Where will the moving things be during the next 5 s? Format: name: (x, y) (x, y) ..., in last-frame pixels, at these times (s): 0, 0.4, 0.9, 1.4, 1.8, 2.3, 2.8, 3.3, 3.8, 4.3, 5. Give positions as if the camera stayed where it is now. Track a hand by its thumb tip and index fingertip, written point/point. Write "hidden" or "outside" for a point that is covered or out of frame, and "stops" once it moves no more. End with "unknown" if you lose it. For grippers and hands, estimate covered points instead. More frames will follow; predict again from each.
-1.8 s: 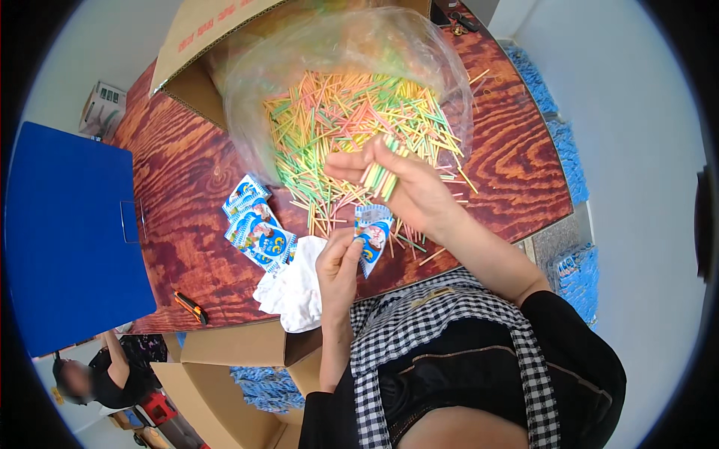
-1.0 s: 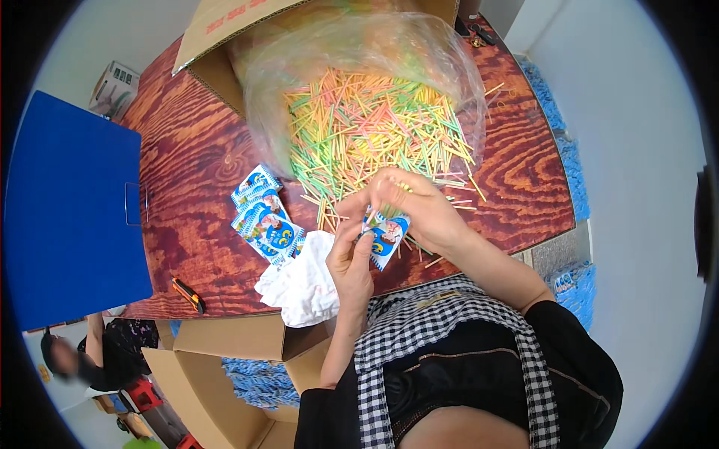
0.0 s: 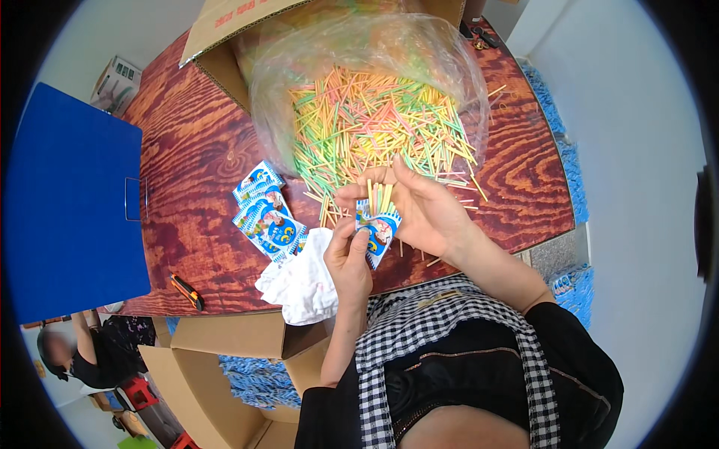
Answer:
blue candy packet: (379, 232) (365, 229) (352, 241) (267, 222) (275, 234) stops
blue candy packet: hidden hidden hidden hidden hidden (316, 262) (316, 264) (319, 256) (325, 245) (350, 253) (381, 264)
left hand: (363, 233)/(359, 220) (354, 234)/(348, 218) (350, 243)/(348, 230) (255, 225)/(253, 222) (259, 250)/(240, 245) (288, 286)/(289, 273) (284, 290)/(279, 275) (288, 280)/(279, 265) outside (340, 259)/(316, 234) (366, 263)/(363, 270)
right hand: (398, 160)/(363, 180) (385, 198)/(371, 196) (380, 229)/(377, 225) (366, 235)/(365, 225) (329, 239)/(337, 229) (324, 243)/(333, 227) (302, 243)/(311, 231) (327, 239)/(339, 231) (341, 237)/(339, 232) (363, 240)/(361, 242) (391, 242)/(395, 244)

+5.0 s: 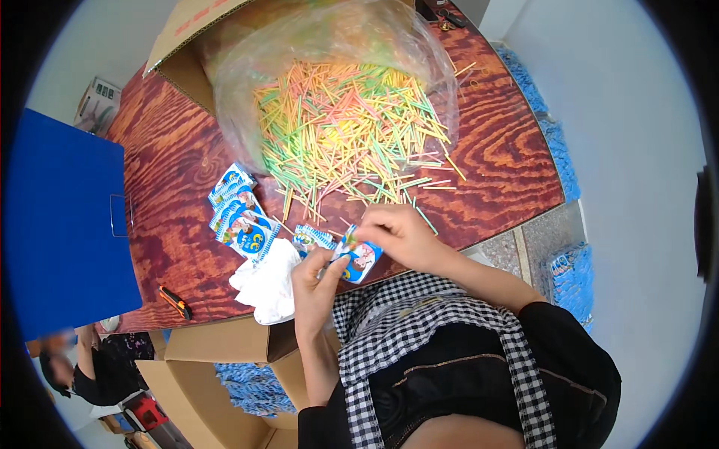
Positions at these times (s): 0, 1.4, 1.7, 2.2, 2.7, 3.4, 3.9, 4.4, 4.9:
blue candy packet: (356, 255) (352, 266) (353, 263) (341, 244) (360, 160) (311, 173) (305, 209) (309, 213) (321, 210)
bundle of colorful candy sticks: hidden hidden (403, 179) (405, 169) (378, 209) (352, 192) (367, 205) (387, 187) (368, 216)
left hand: (341, 256)/(339, 264) (347, 272)/(352, 269) (346, 269)/(353, 267) (337, 248)/(341, 242) (343, 162)/(356, 164) (324, 191)/(333, 164) (304, 214)/(312, 188) (318, 218)/(330, 201) (328, 220)/(329, 205)
right hand: (363, 231)/(369, 233) (406, 196)/(407, 184) (410, 199)/(407, 191) (397, 155)/(387, 148) (362, 199)/(350, 203) (334, 207)/(327, 190) (351, 214)/(345, 214) (364, 198)/(356, 198) (359, 222)/(344, 216)

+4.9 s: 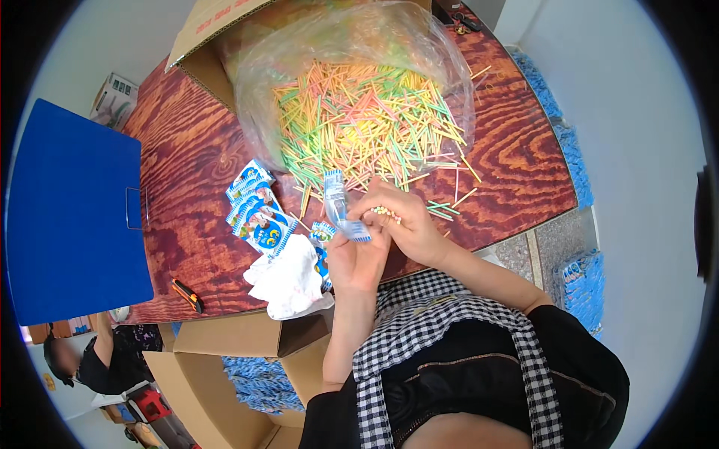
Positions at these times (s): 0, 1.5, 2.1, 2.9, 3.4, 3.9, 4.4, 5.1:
blue candy packet: (339, 207) (324, 240) (329, 241) (382, 238) (375, 228) (361, 234) (388, 239) (376, 245)
bundle of colorful candy sticks: (385, 213) (399, 212) (404, 209) (407, 192) hidden hidden hidden hidden
yellow candy stick: hidden hidden hidden hidden hidden (465, 155) (423, 194) (373, 232)
left hand: (346, 217)/(347, 202) (322, 243)/(325, 239) (325, 247)/(328, 245) (366, 241)/(370, 236) (364, 235)/(362, 224) (351, 243)/(348, 231) (372, 250)/(374, 240) (358, 255)/(357, 243)
right hand: (376, 219)/(362, 212) (380, 220)/(369, 222) (385, 216)/(374, 218) (402, 174)/(386, 183) (370, 203)/(347, 203) (469, 163)/(472, 157) (426, 198)/(425, 177) (384, 224)/(387, 219)

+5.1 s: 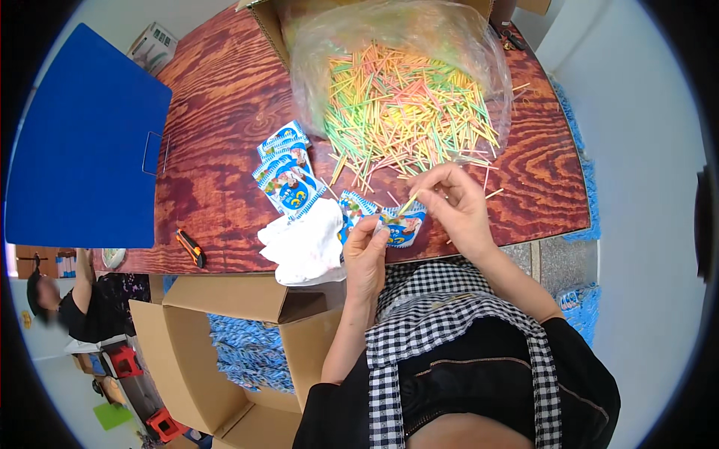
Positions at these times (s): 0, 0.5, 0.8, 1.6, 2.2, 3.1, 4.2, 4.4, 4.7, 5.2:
blue candy packet: (401, 224) (386, 240) (297, 200) (292, 193) stops
blue candy packet: (355, 213) (355, 213) (355, 213) (364, 188) (393, 223) (404, 209) (370, 180) (369, 172) (378, 121) (401, 58)
bundle of colorful candy sticks: hidden hidden hidden hidden hidden hidden (434, 75) (441, 65) (436, 106) (425, 127)
left hand: (382, 230)/(383, 219) (388, 245)/(386, 226) (296, 206)/(297, 199) (340, 232)/(322, 212) (382, 226)/(379, 231) (389, 214)/(393, 213) (365, 193)/(370, 192) (365, 186)/(371, 186) (370, 135)/(377, 130) (393, 70)/(400, 73)
right hand: (420, 198)/(423, 194) (395, 236)/(392, 222) (385, 196)/(382, 188) (385, 197)/(376, 177) (409, 217)/(411, 207) (435, 116)/(430, 104) (440, 80)/(434, 79) (443, 75)/(440, 78) (429, 101)/(429, 107) (412, 122)/(413, 131)

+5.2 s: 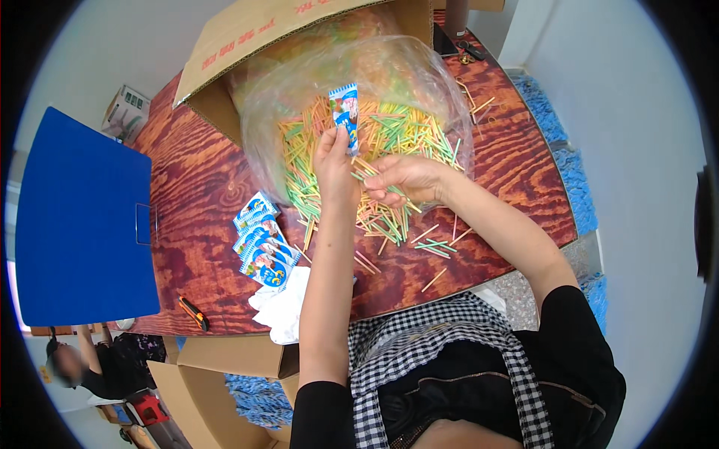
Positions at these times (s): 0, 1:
blue candy packet: (345, 114) (333, 159)
bundle of colorful candy sticks: (382, 183) (366, 159)
left hand: (341, 127)/(349, 128) (341, 170)/(346, 156)
right hand: (367, 181)/(371, 189) (352, 161)/(353, 162)

